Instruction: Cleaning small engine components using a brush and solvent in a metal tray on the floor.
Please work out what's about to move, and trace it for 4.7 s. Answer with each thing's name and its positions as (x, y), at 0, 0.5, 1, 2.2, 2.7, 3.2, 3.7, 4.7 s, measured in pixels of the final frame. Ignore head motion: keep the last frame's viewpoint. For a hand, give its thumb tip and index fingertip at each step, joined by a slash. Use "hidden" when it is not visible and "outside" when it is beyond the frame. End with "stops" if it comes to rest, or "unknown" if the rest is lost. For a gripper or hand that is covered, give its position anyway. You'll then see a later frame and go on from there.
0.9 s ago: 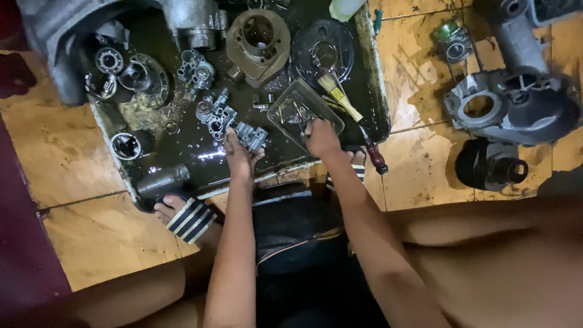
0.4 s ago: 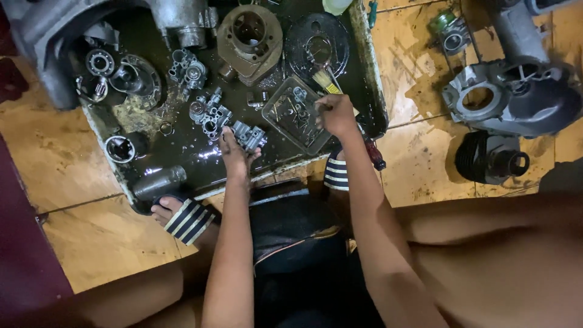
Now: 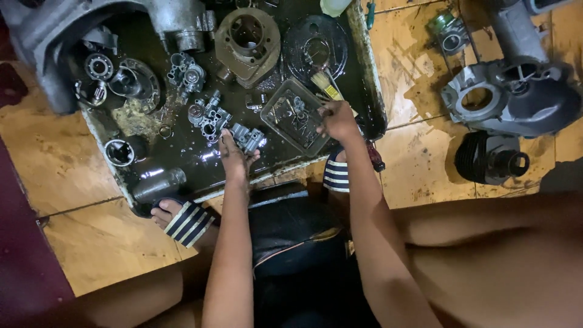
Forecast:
right hand: (323, 116)/(317, 115) (314, 122)/(312, 123) (310, 129)/(306, 123) (322, 134)/(326, 131) (304, 130)/(312, 119) (305, 127)/(302, 124) (298, 123)/(297, 116) (296, 123)/(301, 122)

